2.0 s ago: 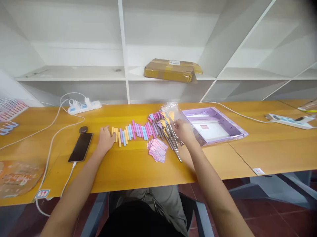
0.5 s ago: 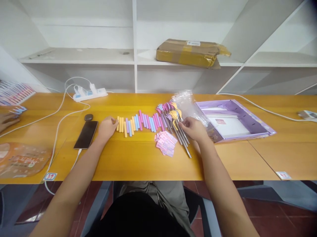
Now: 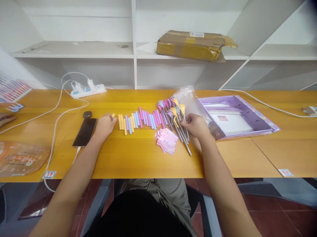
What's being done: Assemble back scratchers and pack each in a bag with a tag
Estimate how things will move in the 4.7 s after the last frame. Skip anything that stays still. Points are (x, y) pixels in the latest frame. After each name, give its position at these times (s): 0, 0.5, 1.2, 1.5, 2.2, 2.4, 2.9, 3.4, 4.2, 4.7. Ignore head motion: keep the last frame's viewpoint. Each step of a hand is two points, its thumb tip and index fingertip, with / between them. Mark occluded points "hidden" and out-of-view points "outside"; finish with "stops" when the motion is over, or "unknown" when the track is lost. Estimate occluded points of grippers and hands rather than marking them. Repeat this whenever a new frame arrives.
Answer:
yellow handle grip: (113, 117) (142, 121) (145, 125) (145, 125) (144, 128) (143, 129) (145, 130) (146, 133) hidden hidden
telescopic metal scratcher with yellow claw: (185, 124) (194, 106) (167, 118) (166, 119) (163, 121) (158, 124) (157, 128) (155, 132) (151, 133) (160, 136)
left hand: (113, 118)/(113, 120) (142, 122)/(142, 126) (143, 128)/(146, 125) (142, 128)/(146, 124) (142, 130)/(145, 128) (143, 131)/(145, 129) (145, 133)/(146, 132) (146, 136)/(148, 133) (146, 136)/(139, 136) (92, 128)/(88, 130)
right hand: (182, 121)/(187, 122) (198, 95)/(193, 106) (173, 109)/(167, 118) (172, 110)/(166, 119) (165, 116)/(159, 124) (156, 123)/(150, 130) (171, 114)/(163, 121) (162, 119)/(155, 129) (162, 132)/(161, 133) (247, 139)/(232, 136)

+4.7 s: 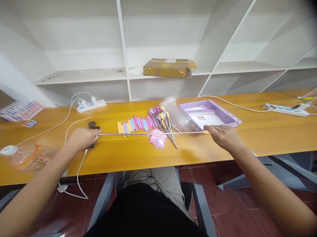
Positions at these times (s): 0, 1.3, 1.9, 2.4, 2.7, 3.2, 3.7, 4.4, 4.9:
yellow handle grip: hidden (136, 133) (137, 133) (106, 132) (103, 135) (107, 136) (138, 130) (143, 133) (111, 127)
telescopic metal scratcher with yellow claw: (151, 134) (144, 131) (145, 133) (152, 128) (155, 132) (160, 131) (151, 126) (149, 133) (152, 125)
left hand: (99, 132)/(95, 135) (137, 135)/(134, 135) (130, 134)/(132, 135) (101, 133)/(103, 135) (98, 136)/(100, 138) (104, 138)/(103, 140) (128, 132)/(129, 134) (136, 135)/(137, 137) (105, 127)/(106, 130)
right hand: (213, 129)/(205, 129) (156, 133)/(156, 131) (157, 135)/(155, 131) (201, 127)/(195, 122) (213, 133)/(204, 127) (212, 129)/(212, 126) (174, 127)/(172, 126) (160, 132)/(159, 132) (199, 126)/(193, 124)

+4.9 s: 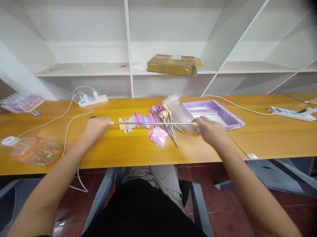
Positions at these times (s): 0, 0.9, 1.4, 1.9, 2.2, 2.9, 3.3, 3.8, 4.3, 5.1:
yellow handle grip: (111, 123) (108, 130) (130, 132) (143, 125) (139, 125) (138, 127) (137, 125) hidden hidden hidden
telescopic metal scratcher with yellow claw: (154, 123) (165, 127) (166, 127) (151, 122) (147, 121) (146, 123) (142, 117) (137, 115) (147, 119) (146, 123)
clear plastic bag: hidden hidden hidden hidden hidden (180, 109) (164, 87) (128, 119) (136, 121) (113, 118)
left hand: (106, 123)/(107, 126) (108, 131)/(104, 131) (130, 134)/(128, 134) (143, 126)/(139, 127) (139, 126)/(138, 128) (139, 127)/(139, 126) (139, 126)/(140, 126) (140, 125)/(139, 129) (147, 136)/(144, 138) (126, 116)/(126, 119)
right hand: (201, 126)/(195, 123) (218, 127)/(218, 127) (197, 127)/(195, 123) (162, 121)/(161, 120) (166, 115)/(165, 116) (184, 114)/(190, 112) (168, 109)/(173, 106) (143, 123)/(144, 123) (141, 125)/(142, 125) (148, 125)/(145, 125)

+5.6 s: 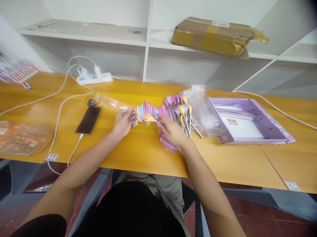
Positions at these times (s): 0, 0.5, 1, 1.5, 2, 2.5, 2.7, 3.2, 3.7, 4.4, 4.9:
yellow handle grip: hidden hidden hidden (157, 127) (143, 129) (144, 126) (145, 125) (139, 121) (146, 125) (148, 124) (150, 124)
telescopic metal scratcher with yellow claw: (156, 121) (155, 122) (151, 123) (148, 121) (131, 116) (136, 112) (140, 108) (133, 107) (144, 108) (142, 105) (146, 104)
clear plastic bag: (119, 107) (122, 108) (122, 107) (136, 100) (120, 104) (135, 110) (141, 110) (135, 111) (144, 110) (142, 105) (146, 105)
left hand: (134, 107)/(133, 110) (136, 108)/(135, 111) (137, 109)/(135, 112) (144, 116)/(142, 116) (126, 103)/(127, 105) (144, 115)/(143, 118) (148, 120)/(148, 121) (143, 114)/(142, 117) (146, 118)/(149, 122) (153, 128)/(151, 122) (153, 127)/(153, 125)
right hand: (159, 124)/(154, 114) (157, 125)/(154, 112) (155, 127)/(151, 115) (153, 128)/(151, 112) (147, 137)/(146, 129) (144, 134)/(155, 128) (145, 131)/(155, 126) (152, 133)/(145, 130) (151, 129)/(152, 131) (151, 126)/(155, 131) (152, 123)/(151, 132)

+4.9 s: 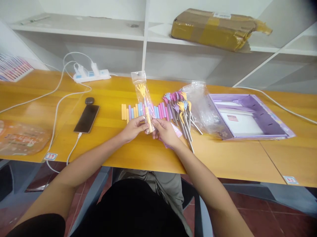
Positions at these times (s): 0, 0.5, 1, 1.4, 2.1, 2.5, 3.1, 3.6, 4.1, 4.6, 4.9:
yellow handle grip: (149, 121) (149, 153) (145, 161) (143, 165) (142, 170) (142, 171) (141, 178) (143, 178) (143, 180) (147, 175) (148, 176)
telescopic metal scratcher with yellow claw: (145, 101) (157, 130) (148, 139) (143, 142) (144, 147) (144, 147) (145, 154) (146, 153) (145, 156) (148, 150) (148, 151)
clear plastic bag: (144, 102) (155, 137) (147, 149) (143, 151) (143, 157) (143, 157) (143, 164) (144, 165) (144, 166) (148, 163) (148, 162)
pink paper tag: hidden hidden hidden hidden (164, 126) (163, 122) (154, 124) (159, 117) (153, 123) (154, 121) (155, 119)
left hand: (152, 125)/(152, 123) (152, 137)/(152, 136) (149, 124)/(151, 121) (146, 117)/(142, 125) (146, 117)/(141, 127) (144, 117)/(144, 121) (153, 125)/(151, 132) (154, 129)/(153, 128) (151, 121)/(151, 129) (153, 130)/(152, 125) (151, 125)/(151, 123)
right hand: (151, 120)/(150, 130) (151, 121)/(155, 129) (151, 124)/(152, 136) (167, 135)/(172, 127) (166, 126)/(170, 129) (163, 120)/(168, 121) (157, 120)/(158, 117) (161, 117)/(169, 111) (155, 123)/(160, 117) (157, 120)/(160, 114) (157, 119)/(161, 113)

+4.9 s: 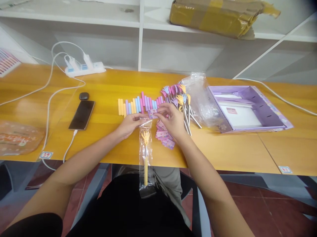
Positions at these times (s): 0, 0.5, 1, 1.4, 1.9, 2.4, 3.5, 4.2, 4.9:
yellow handle grip: (146, 172) (145, 174) (145, 175) (144, 178) (142, 175) (144, 169) (140, 168) (137, 168) (148, 147)
telescopic metal scratcher with yellow claw: (146, 147) (147, 149) (147, 150) (147, 153) (144, 151) (147, 144) (144, 144) (142, 144) (146, 126)
clear plastic bag: (146, 158) (146, 161) (146, 162) (145, 164) (143, 161) (145, 157) (142, 155) (139, 156) (146, 131)
pink paper tag: (153, 114) (152, 116) (152, 117) (149, 123) (146, 126) (149, 120) (148, 119) (148, 121) (143, 101)
left hand: (148, 120)/(148, 118) (149, 122)/(149, 119) (147, 120)/(147, 119) (146, 117)/(147, 120) (144, 115)/(146, 118) (151, 126)/(151, 123) (150, 122)/(149, 121) (148, 120)/(147, 122) (147, 116)/(142, 117)
right hand: (154, 114)/(158, 107) (154, 115)/(156, 108) (153, 115)/(156, 110) (149, 121)/(150, 113) (151, 119)/(149, 114) (154, 116)/(154, 110) (149, 121)/(151, 110) (151, 122)/(146, 112) (152, 116)/(151, 109)

